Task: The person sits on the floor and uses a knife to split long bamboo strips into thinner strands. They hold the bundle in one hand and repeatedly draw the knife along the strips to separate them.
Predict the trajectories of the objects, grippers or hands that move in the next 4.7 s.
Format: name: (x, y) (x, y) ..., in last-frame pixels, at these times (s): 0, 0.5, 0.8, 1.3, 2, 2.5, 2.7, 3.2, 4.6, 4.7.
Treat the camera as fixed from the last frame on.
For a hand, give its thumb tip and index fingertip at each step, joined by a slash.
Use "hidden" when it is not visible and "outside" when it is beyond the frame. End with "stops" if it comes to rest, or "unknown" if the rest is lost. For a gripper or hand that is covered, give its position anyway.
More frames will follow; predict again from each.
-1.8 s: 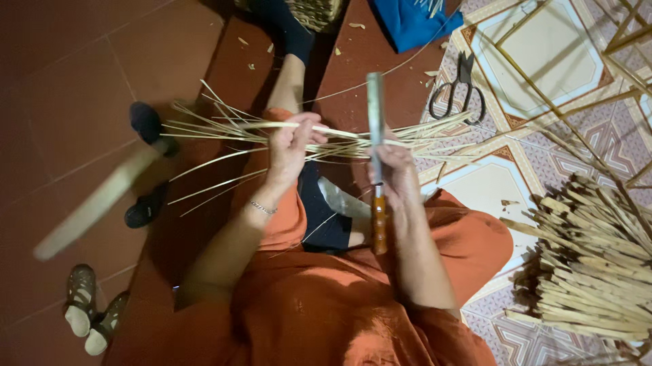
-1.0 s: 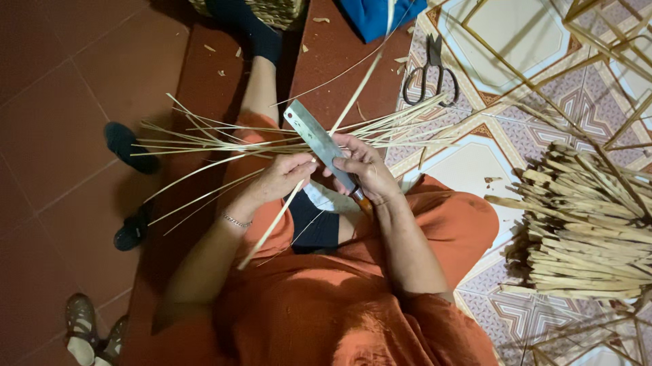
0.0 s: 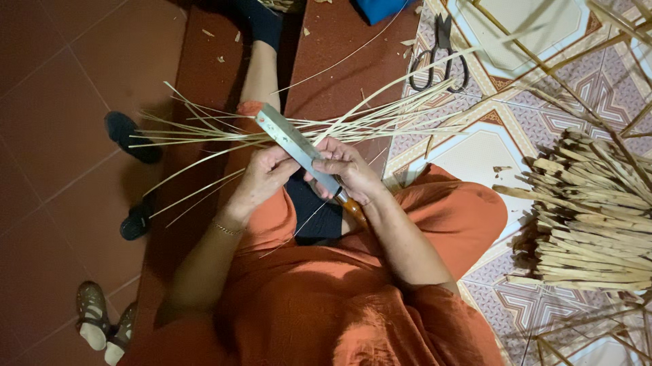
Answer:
broad knife with wooden handle: (311, 163) (342, 141) (352, 132) (366, 150) (369, 155) (384, 170) (385, 173) (385, 180) stops
long pale bamboo strip: (357, 109) (362, 109) (368, 108) (320, 103) (348, 102) (283, 74) (247, 70) (254, 81) (247, 81) (242, 86)
left hand: (299, 163)/(306, 160) (280, 189)/(286, 185) (269, 203)/(276, 200) (281, 159)/(299, 145) (335, 131)/(343, 121) (354, 155)/(354, 147) (352, 157)/(355, 149) (352, 164)/(355, 157) (338, 168)/(341, 161) (337, 168)/(340, 160)
right hand: (314, 164)/(312, 154) (343, 141)/(345, 132) (355, 135)/(357, 124) (365, 127)/(362, 114) (399, 135)/(358, 121) (409, 175)/(367, 149) (409, 184)/(366, 154) (411, 187)/(363, 177) (409, 192)/(359, 156) (406, 190)/(359, 165)

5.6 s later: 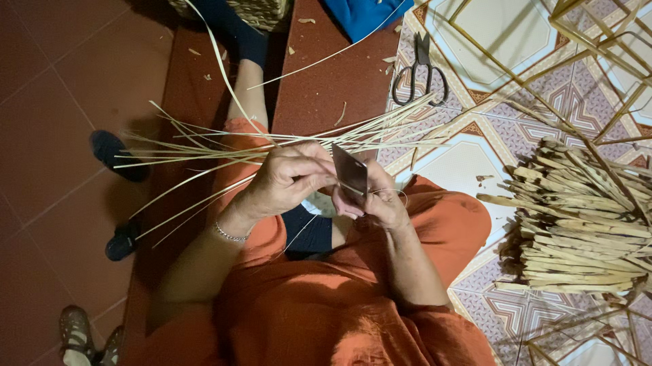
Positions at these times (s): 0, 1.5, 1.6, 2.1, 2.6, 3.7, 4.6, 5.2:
broad knife with wooden handle: (354, 186) (310, 175) (314, 168) (312, 150) (314, 154) (374, 103) (406, 96) (454, 101)
long pale bamboo strip: (242, 112) (307, 114) (312, 114) (311, 107) (318, 94) (329, 143) (291, 148) (257, 127)
thin curved bamboo sliver: hidden hidden hidden hidden hidden hidden (283, 170) (262, 121)
left hand: (337, 183)/(341, 176) (299, 191)/(300, 194) (298, 195)/(299, 196) (291, 204)/(295, 205) (300, 175)/(303, 178) (248, 252)/(249, 256) (159, 254)/(169, 256) (162, 225)/(169, 226)
right hand: (375, 199)/(345, 178) (312, 193)/(319, 144) (314, 188)/(323, 140) (317, 169)/(319, 135) (316, 172)/(319, 137) (372, 115)/(385, 87) (402, 107)/(419, 83) (456, 106)/(457, 84)

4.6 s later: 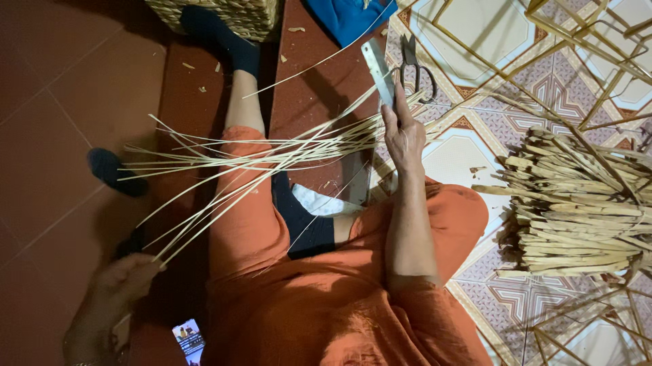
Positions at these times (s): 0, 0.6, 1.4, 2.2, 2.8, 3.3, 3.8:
broad knife with wooden handle: (388, 97) (433, 99) (349, 133) (434, 106) (400, 116) (428, 109) (470, 96)
long pale bamboo strip: (280, 153) (247, 134) (332, 103) (407, 106) (383, 117) outside outside
thin curved bamboo sliver: (273, 173) (252, 126) (335, 99) (325, 57) (346, 79) stops
left hand: (154, 265)/(163, 267) (156, 235)/(163, 236) (300, 175)/(304, 175) (265, 101)/(269, 107) (342, 163)/(344, 161) (358, 67)/(364, 59) (364, 3)/(365, 4)
right hand: (385, 107)/(399, 84) (435, 103)/(435, 83) (329, 139)/(330, 150) (394, 116)/(399, 122) (365, 124)/(369, 133) (407, 109)/(401, 102) (468, 96)/(449, 85)

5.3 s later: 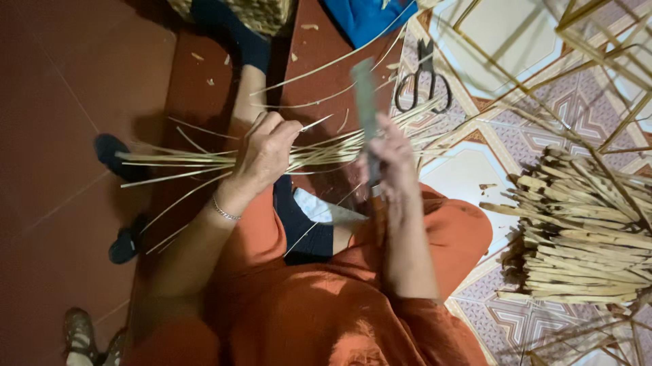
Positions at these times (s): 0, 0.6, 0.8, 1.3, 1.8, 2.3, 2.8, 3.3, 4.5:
broad knife with wooden handle: (371, 144) (379, 145) (342, 153) (317, 163) (284, 198) (293, 187) (285, 197) (301, 181) (300, 183)
long pale bamboo strip: (275, 137) (265, 157) (290, 161) (295, 156) (323, 133) (329, 128) (331, 124) (328, 139) (337, 135)
left hand: (293, 133)/(299, 128) (233, 172)/(232, 170) (252, 190)/(254, 190) (252, 196)/(258, 195) (270, 193)/(274, 190) (271, 205)/(277, 202) (267, 208)/(269, 206) (248, 231)/(253, 233) (265, 213)/(271, 216)
right hand: (373, 140)/(373, 112) (380, 134)/(377, 103) (343, 145)/(334, 115) (317, 160)/(311, 143) (286, 198)/(281, 185) (296, 187)/(297, 177) (290, 198)/(289, 187) (304, 182)/(306, 171) (305, 183)/(309, 172)

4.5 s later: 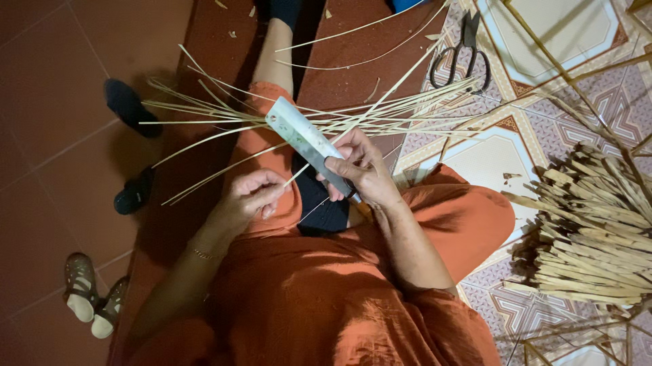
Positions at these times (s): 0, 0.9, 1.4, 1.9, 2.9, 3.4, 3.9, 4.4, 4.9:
broad knife with wooden handle: (323, 160) (353, 140) (328, 156) (318, 163) (343, 146) (318, 164) (315, 170) (343, 150) (391, 132)
long pale bamboo strip: (367, 113) (342, 145) (355, 130) (366, 125) (371, 125) (367, 125) (364, 122) (370, 130) (368, 138)
left hand: (281, 187)/(286, 191) (259, 200)/(263, 199) (314, 168)/(319, 166) (309, 169)/(314, 170) (303, 175)/(309, 176) (303, 174)/(309, 174) (302, 170)/(306, 167) (296, 174)/(302, 177) (277, 176)/(283, 177)
right hand: (329, 161)/(333, 149) (356, 146)/(366, 135) (336, 161)/(343, 151) (328, 168)/(330, 152) (351, 152)/(349, 144) (331, 168)/(331, 161) (324, 172)/(324, 160) (351, 154)/(352, 144) (395, 138)/(402, 129)

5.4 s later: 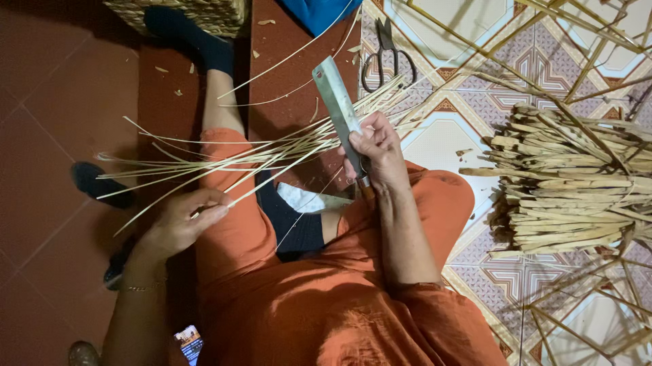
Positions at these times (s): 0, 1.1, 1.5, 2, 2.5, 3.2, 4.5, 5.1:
broad knife with wooden handle: (348, 130) (325, 144) (336, 138) (298, 165) (333, 137) (294, 162) (294, 163) (308, 151)
long pale bamboo strip: (316, 151) (288, 174) (287, 173) (262, 175) (270, 180) (267, 183) (272, 183) (271, 187)
left hand: (221, 211)/(228, 207) (248, 210)/(253, 208) (236, 216)/(240, 215) (247, 194)/(251, 191) (256, 197)/(261, 193) (259, 192)/(262, 180) (265, 194)/(270, 187) (247, 213)/(252, 203)
right hand: (353, 135)/(362, 127) (328, 146)/(333, 140) (342, 141)/(348, 129) (307, 167)/(301, 146) (336, 138)/(339, 132) (301, 165)/(303, 155) (302, 167)/(306, 156) (316, 155)/(321, 145)

